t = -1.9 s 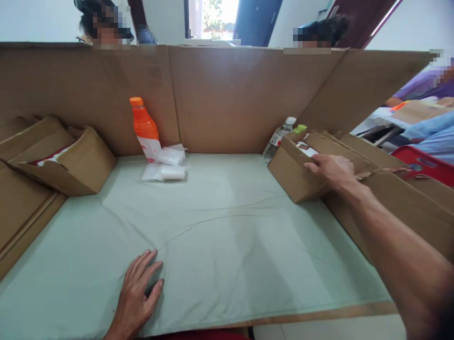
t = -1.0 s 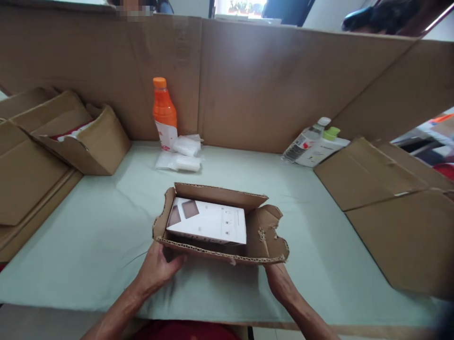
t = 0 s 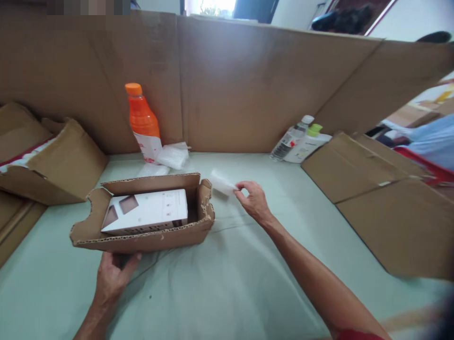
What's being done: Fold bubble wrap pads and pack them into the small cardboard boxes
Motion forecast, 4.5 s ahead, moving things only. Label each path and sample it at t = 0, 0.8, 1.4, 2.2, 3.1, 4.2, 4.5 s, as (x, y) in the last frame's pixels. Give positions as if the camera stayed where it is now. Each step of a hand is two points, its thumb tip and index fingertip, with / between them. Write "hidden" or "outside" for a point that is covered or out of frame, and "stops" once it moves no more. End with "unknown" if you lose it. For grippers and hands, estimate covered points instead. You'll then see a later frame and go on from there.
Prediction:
small cardboard box with white carton: (154, 209) (160, 196) (156, 199) stops
bubble wrap sheet: (223, 184) (239, 202) (217, 216) (231, 242) (227, 282) outside outside
bubble wrap sheet: (224, 181) (241, 200) (231, 199) (265, 212) (247, 211) (235, 255) (227, 241)
right hand: (233, 192)/(231, 192) (210, 219)/(207, 198) (229, 218)/(227, 207) (284, 199)/(279, 203) (262, 223)/(253, 215) (256, 221)/(254, 216) (243, 211)/(244, 201)

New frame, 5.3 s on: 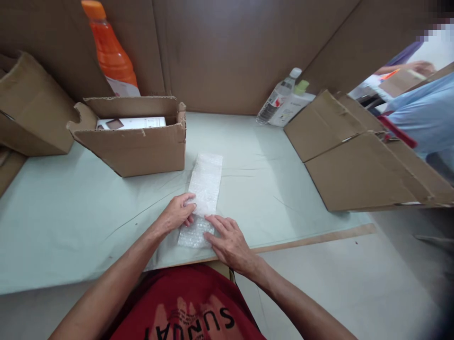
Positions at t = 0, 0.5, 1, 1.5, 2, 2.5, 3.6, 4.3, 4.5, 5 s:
small cardboard box with white carton: (135, 139) (135, 139) (135, 139) (135, 139) (135, 139) (135, 139) (135, 139) (135, 139) (135, 133) (127, 129)
bubble wrap sheet: (196, 230) (203, 208) (204, 196) (201, 207) (199, 209) (199, 210) (158, 193) (128, 84) (166, 109) (160, 112)
bubble wrap sheet: (206, 185) (203, 187) (205, 182) (202, 192) (201, 196) (201, 204) (163, 192) (131, 84) (167, 107) (160, 111)
left hand: (196, 206)/(195, 196) (184, 213)/(188, 196) (189, 202)/(188, 187) (188, 221)/(195, 207) (189, 225)/(195, 209) (186, 211)/(183, 198) (156, 206)/(160, 181) (106, 141)/(93, 114) (109, 142)/(111, 127) (109, 145)/(107, 129)
right hand: (213, 240)/(204, 238) (217, 215)/(214, 216) (216, 216)/(212, 205) (211, 220)/(204, 214) (209, 226)/(201, 219) (204, 228)/(199, 216) (177, 196)/(178, 193) (172, 96)/(178, 100) (187, 106)/(188, 110) (173, 121)/(171, 125)

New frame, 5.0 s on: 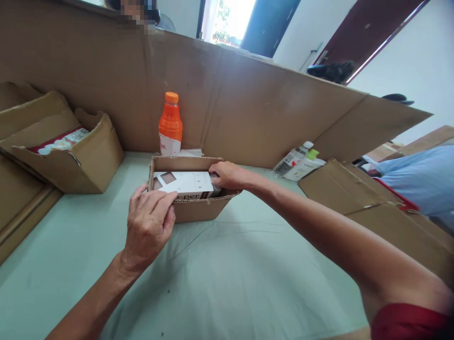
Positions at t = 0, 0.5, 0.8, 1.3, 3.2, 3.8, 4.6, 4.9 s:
small cardboard box with white carton: (192, 192) (189, 190) (203, 202) outside (2, 220) stops
small cardboard box with purple-white packs: (340, 186) (340, 186) hidden hidden (350, 194) (273, 237) (225, 195) (224, 193)
left hand: (169, 204)/(176, 192) (169, 218)/(151, 195) (176, 257)/(155, 229) (24, 306)/outside (187, 304)/(194, 286) (205, 279)/(189, 251) (178, 212)/(182, 195) (163, 190)/(168, 181)
right hand: (216, 179)/(213, 180) (222, 211)/(223, 197) (222, 214)/(223, 207) (81, 221)/(80, 189) (349, 171)/(366, 194) (345, 249)/(336, 242) (242, 226)/(238, 218) (243, 229)/(241, 220)

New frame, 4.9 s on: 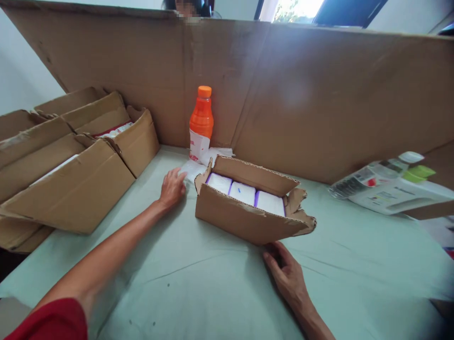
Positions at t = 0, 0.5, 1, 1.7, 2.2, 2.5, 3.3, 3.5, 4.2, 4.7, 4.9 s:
small cardboard box with purple-white packs: (248, 203) (248, 205) (233, 221) (226, 223) (226, 223) (226, 223) (226, 223) (226, 223) (225, 224) (245, 226) (245, 226)
bubble wrap sheet: (190, 171) (170, 192) (177, 218) (195, 277) (199, 289) (208, 303) outside outside (211, 299) stops
left hand: (183, 187)/(189, 178) (161, 188)/(163, 186) unknown
right hand: (265, 253)/(265, 241) (262, 247)/(269, 228) (250, 251)/(254, 236) (223, 299)/(223, 275) (222, 311)/(219, 302) (252, 318)/(248, 314) outside outside/(260, 339) (254, 266)/(261, 243) (228, 319)/(222, 291) (245, 336)/(239, 310)

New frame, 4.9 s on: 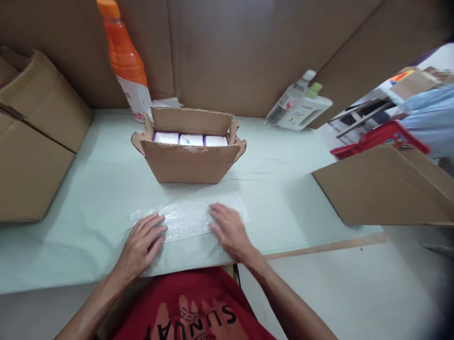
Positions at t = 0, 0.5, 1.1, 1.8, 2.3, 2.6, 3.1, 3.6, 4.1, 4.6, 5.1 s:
small cardboard box with purple-white packs: (190, 148) (190, 148) (190, 148) (190, 148) (190, 148) (190, 148) (190, 148) (190, 148) (212, 149) (109, 141) (83, 106)
bubble wrap sheet: (189, 218) (190, 219) (167, 222) (170, 222) (172, 220) (198, 116) (197, 147) (66, 94) stops
left hand: (160, 237)/(168, 230) (153, 240)/(159, 231) (145, 226)/(139, 208) (135, 225)/(131, 217) (135, 227)/(125, 212) (137, 120)/(128, 82) (165, 138)/(165, 136) (164, 124)/(162, 115) (178, 175)/(171, 156) (126, 192)/(94, 175) (110, 148)/(91, 137)
right hand: (211, 227)/(207, 216) (236, 206)/(238, 208) (178, 231)/(172, 221) (195, 215)/(194, 210) (194, 217)/(195, 207) (225, 124)/(232, 121) (222, 141)/(229, 139) (245, 115)/(244, 129) (228, 165)/(233, 161) (141, 146)/(147, 127) (114, 148)/(117, 129)

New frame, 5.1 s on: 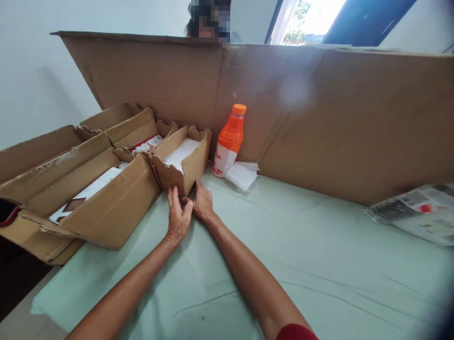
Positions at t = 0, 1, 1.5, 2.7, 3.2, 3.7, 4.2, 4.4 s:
small cardboard box with white carton: hidden hidden hidden (253, 256) (256, 264) (242, 245) (248, 252) (254, 232)
bubble wrap sheet: (241, 176) (241, 176) (241, 176) (241, 176) (241, 176) (323, 248) (350, 270) (350, 270)
right hand: (187, 196)/(195, 180) outside/(387, 335) outside (314, 292)/(284, 278) (263, 195)/(253, 184) (352, 244)/(350, 250) (305, 321)/(295, 277) (297, 288)/(289, 257)

